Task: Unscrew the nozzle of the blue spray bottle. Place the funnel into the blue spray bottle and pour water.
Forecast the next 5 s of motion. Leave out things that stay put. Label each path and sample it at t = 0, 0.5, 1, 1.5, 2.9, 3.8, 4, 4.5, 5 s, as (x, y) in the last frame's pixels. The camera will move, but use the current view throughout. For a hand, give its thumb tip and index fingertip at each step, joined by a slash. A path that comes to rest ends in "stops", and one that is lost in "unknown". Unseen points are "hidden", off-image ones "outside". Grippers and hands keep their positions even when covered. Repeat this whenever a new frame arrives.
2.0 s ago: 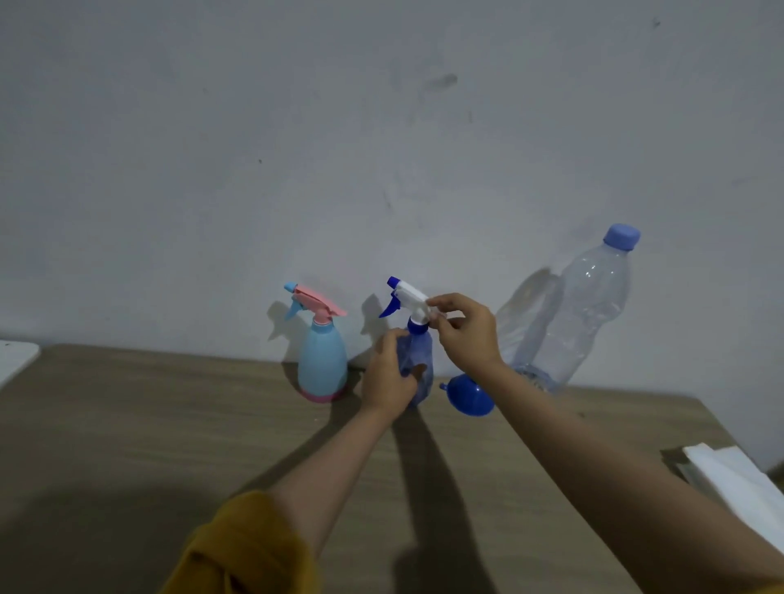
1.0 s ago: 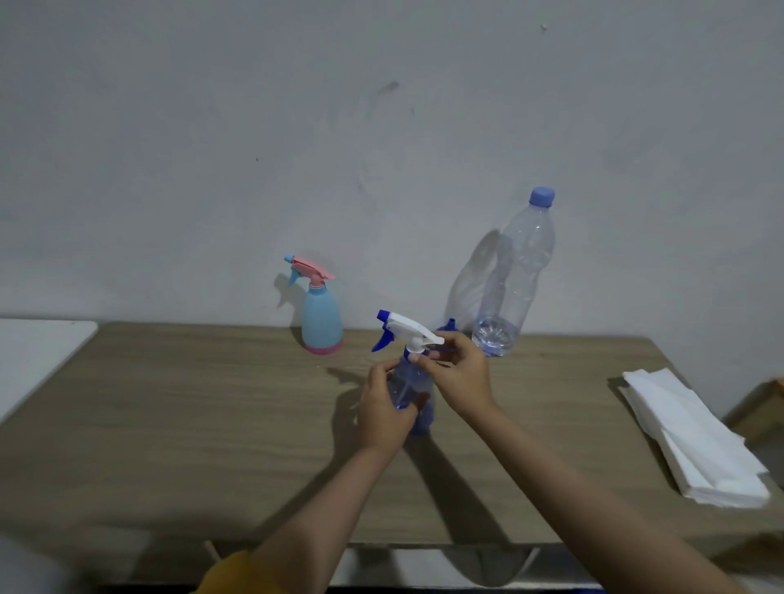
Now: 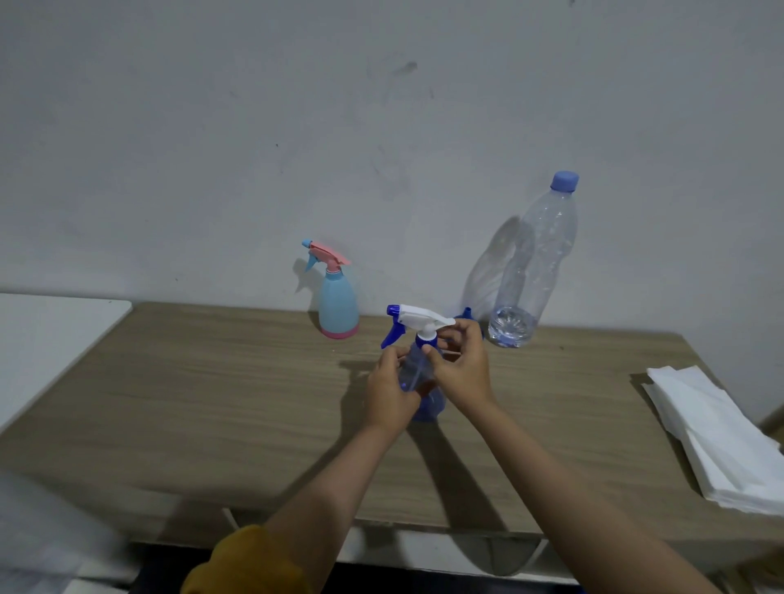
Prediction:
white and blue spray nozzle: (419, 321) (418, 320) (416, 317) (418, 317) (489, 192) (485, 387) stops
blue funnel: (466, 315) (466, 315) (466, 315) (466, 315) (466, 315) (466, 315) (466, 315) (457, 335) (456, 280)
right hand: (420, 349)/(443, 326) (415, 345)/(446, 313) (422, 341)/(431, 296) (421, 346)/(422, 306) (485, 229)/(501, 184) (497, 398)/(495, 376) (489, 354)/(477, 329) (473, 330)/(444, 316) (457, 300)/(467, 253)

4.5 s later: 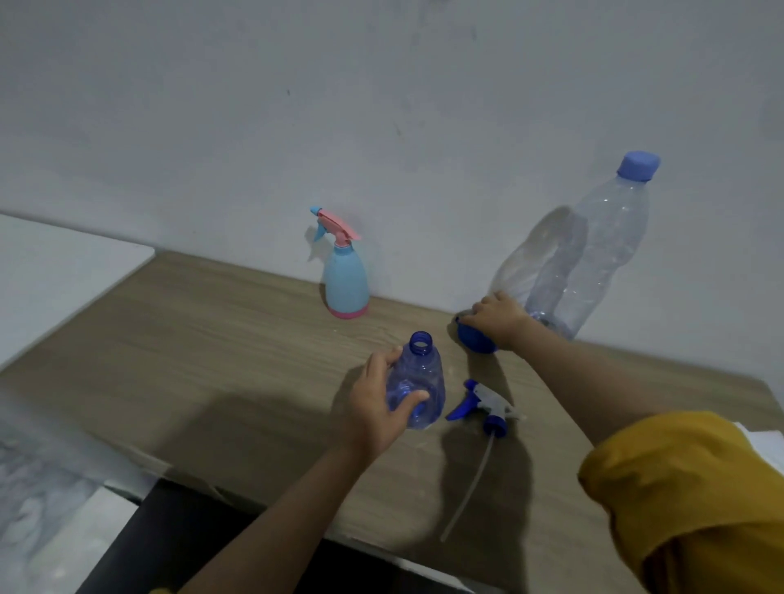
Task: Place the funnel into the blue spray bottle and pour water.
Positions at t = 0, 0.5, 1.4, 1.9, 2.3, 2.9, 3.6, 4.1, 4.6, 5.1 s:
blue funnel: (474, 336) (462, 280) (419, 322) (426, 325) stops
large clear plastic bottle: (590, 255) (590, 255) (590, 255) (590, 255) (611, 268) (653, 294) (768, 522) (755, 518) (750, 521) (740, 517)
small blue bottle cap: (638, 165) (638, 165) (638, 165) (638, 165) (638, 165) (684, 171) (761, 296) (766, 306) (746, 294) (760, 295)
left hand: (422, 396)/(402, 357) (425, 395)/(405, 354) (424, 393)/(404, 354) (477, 424)/(443, 397) (627, 302)/(560, 236) (640, 269)/(591, 231) (767, 406)/(669, 306) (765, 395)/(683, 313) (766, 403)/(677, 317) (757, 402)/(674, 317)
right hand: (492, 333)/(463, 311) (458, 304)/(482, 248) (408, 356)/(448, 303) (517, 312)/(547, 271) (626, 189)/(657, 135) (661, 175)/(675, 156) (713, 300)/(733, 280) (752, 319)/(730, 264) (725, 307)/(721, 284) (737, 310)/(693, 276)

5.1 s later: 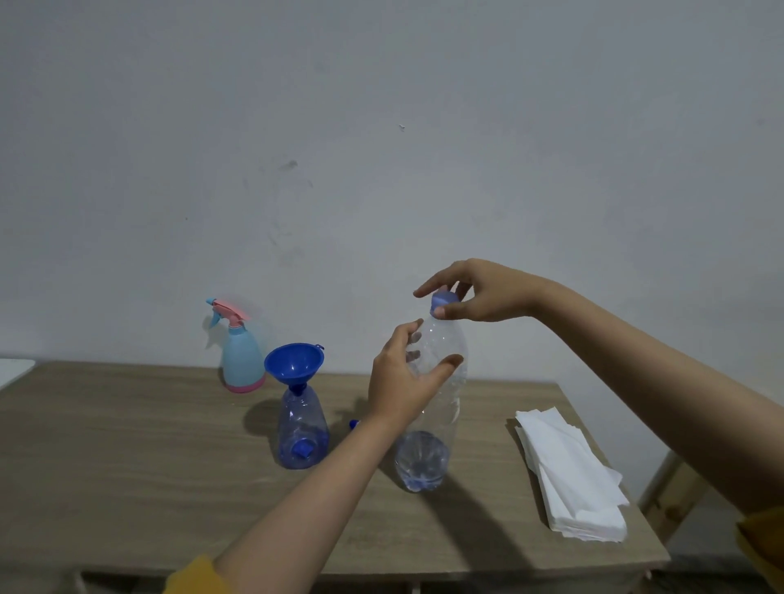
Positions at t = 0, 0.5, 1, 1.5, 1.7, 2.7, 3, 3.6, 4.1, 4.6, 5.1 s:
large clear plastic bottle: (431, 399) (434, 394) (436, 392) (429, 386) (402, 382) (413, 426) (416, 414) (415, 397) (418, 411) (397, 393) (411, 388)
small blue bottle cap: (445, 301) (481, 366) (474, 492) stops
left hand: (458, 356)/(423, 323) (459, 357)/(423, 321) (458, 360)/(422, 322) (401, 345)/(375, 311) (333, 355)/(298, 319) (304, 379)/(279, 342) stops
right hand: (432, 308)/(416, 297) (478, 369)/(492, 373) (465, 489)/(483, 467) (398, 381)/(467, 323) (375, 369)/(421, 306) (338, 405)/(319, 341) (339, 398)/(316, 339) (345, 392)/(317, 339) (338, 395)/(318, 330) (369, 376)/(392, 307) (393, 374)/(444, 314)

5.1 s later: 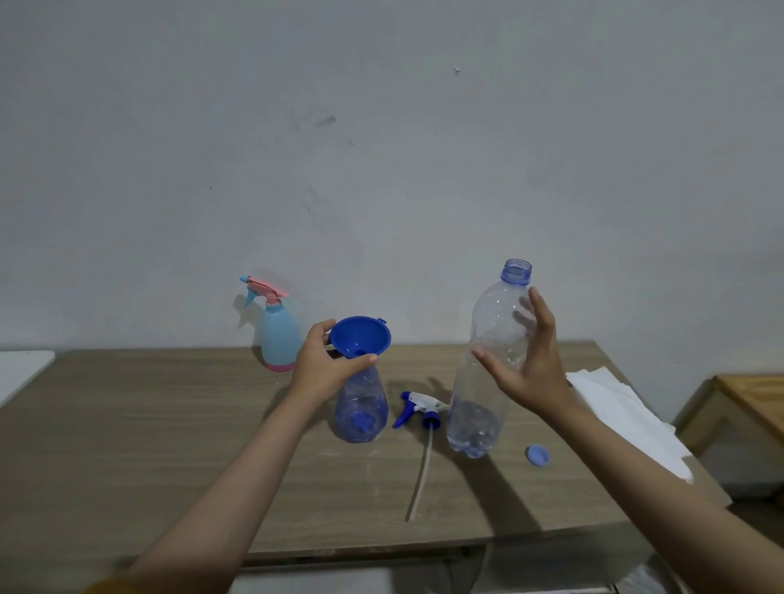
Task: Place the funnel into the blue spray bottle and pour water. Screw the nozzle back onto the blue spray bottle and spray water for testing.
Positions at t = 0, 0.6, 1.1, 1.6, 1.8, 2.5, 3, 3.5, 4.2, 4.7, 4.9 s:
translucent blue spray bottle: (361, 403) (361, 402) (358, 402) (312, 422) stops
white and blue spray nozzle: (424, 404) (424, 404) (424, 404) (424, 404) (424, 404) (417, 403) (407, 400) (356, 243) (299, 343) (302, 361) (309, 359)
blue funnel: (360, 337) (348, 337) (347, 320) (356, 441) (346, 473) (339, 482) stops
left hand: (376, 357)/(336, 320) (377, 378)/(342, 344) (372, 393)/(357, 369) (324, 421)/(310, 383) stops
right hand: (476, 348)/(534, 284) (346, 353)/(345, 286) (343, 349)/(335, 289) (346, 464)/(384, 424) (331, 496)/(366, 452) (410, 416)/(423, 399) (404, 415)/(415, 405) (333, 277)/(362, 242) (283, 370)/(298, 337) (291, 386)/(303, 351) (288, 387)/(316, 351)

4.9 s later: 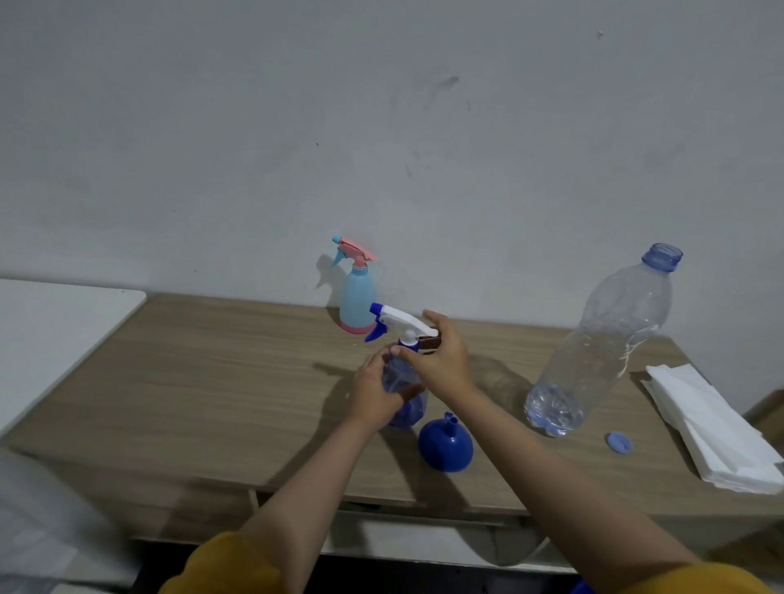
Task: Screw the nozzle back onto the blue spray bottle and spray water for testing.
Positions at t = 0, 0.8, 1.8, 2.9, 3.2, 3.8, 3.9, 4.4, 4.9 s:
translucent blue spray bottle: (404, 387) (404, 389) (403, 390) (387, 395) (367, 407) (349, 489) (331, 500) (378, 492) (372, 446)
white and blue spray nozzle: (404, 325) (418, 323) (416, 323) (414, 322) (352, 314) (294, 393) (270, 402) (321, 395) (359, 342)
left hand: (419, 386)/(403, 349) (423, 387)/(398, 359) (414, 389)/(398, 364) (401, 414)/(381, 365) (323, 418)/(278, 387) (234, 464)/(179, 425) (230, 466)/(174, 430) (233, 473)/(165, 440) (333, 445)/(283, 395)
right hand: (394, 348)/(418, 317) (398, 358)/(416, 341) (396, 353)/(415, 338) (387, 343)/(423, 309) (342, 341)/(347, 331) (294, 424)/(284, 410) (271, 438)/(271, 427) (325, 426)/(324, 423) (347, 373)/(359, 347)

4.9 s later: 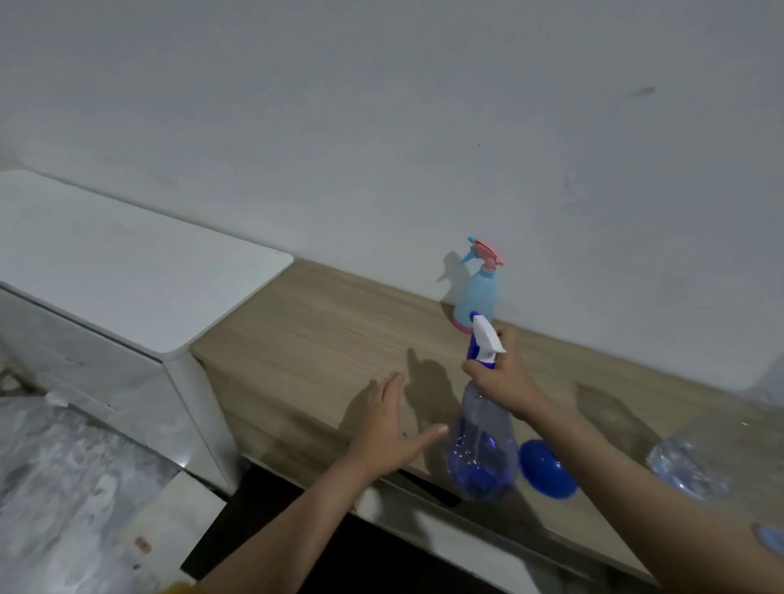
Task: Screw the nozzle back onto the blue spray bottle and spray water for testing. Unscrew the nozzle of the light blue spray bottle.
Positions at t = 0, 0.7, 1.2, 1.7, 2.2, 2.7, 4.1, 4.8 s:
translucent blue spray bottle: (483, 441) (521, 367) (544, 324) (543, 326) (548, 318) stops
white and blue spray nozzle: (485, 339) (555, 290) (562, 265) (559, 262) (567, 264) stops
light blue spray bottle with pink nozzle: (477, 293) (477, 293) (477, 293) (477, 293) (482, 290) (491, 308) (491, 393) (491, 393)
left hand: (444, 428)/(403, 370) (539, 381)/(520, 335) (545, 327)/(542, 301) (548, 324)/(535, 302) (497, 304)/(474, 277) (499, 314)/(484, 292) (503, 412)/(487, 369) (505, 414)/(486, 372)
right hand: (467, 366)/(483, 344) (553, 300)/(558, 288) (566, 274)/(567, 264) (561, 274)/(574, 251) (499, 262)/(493, 251) (511, 274)/(504, 265) (494, 364)/(507, 351) (497, 366)/(531, 342)

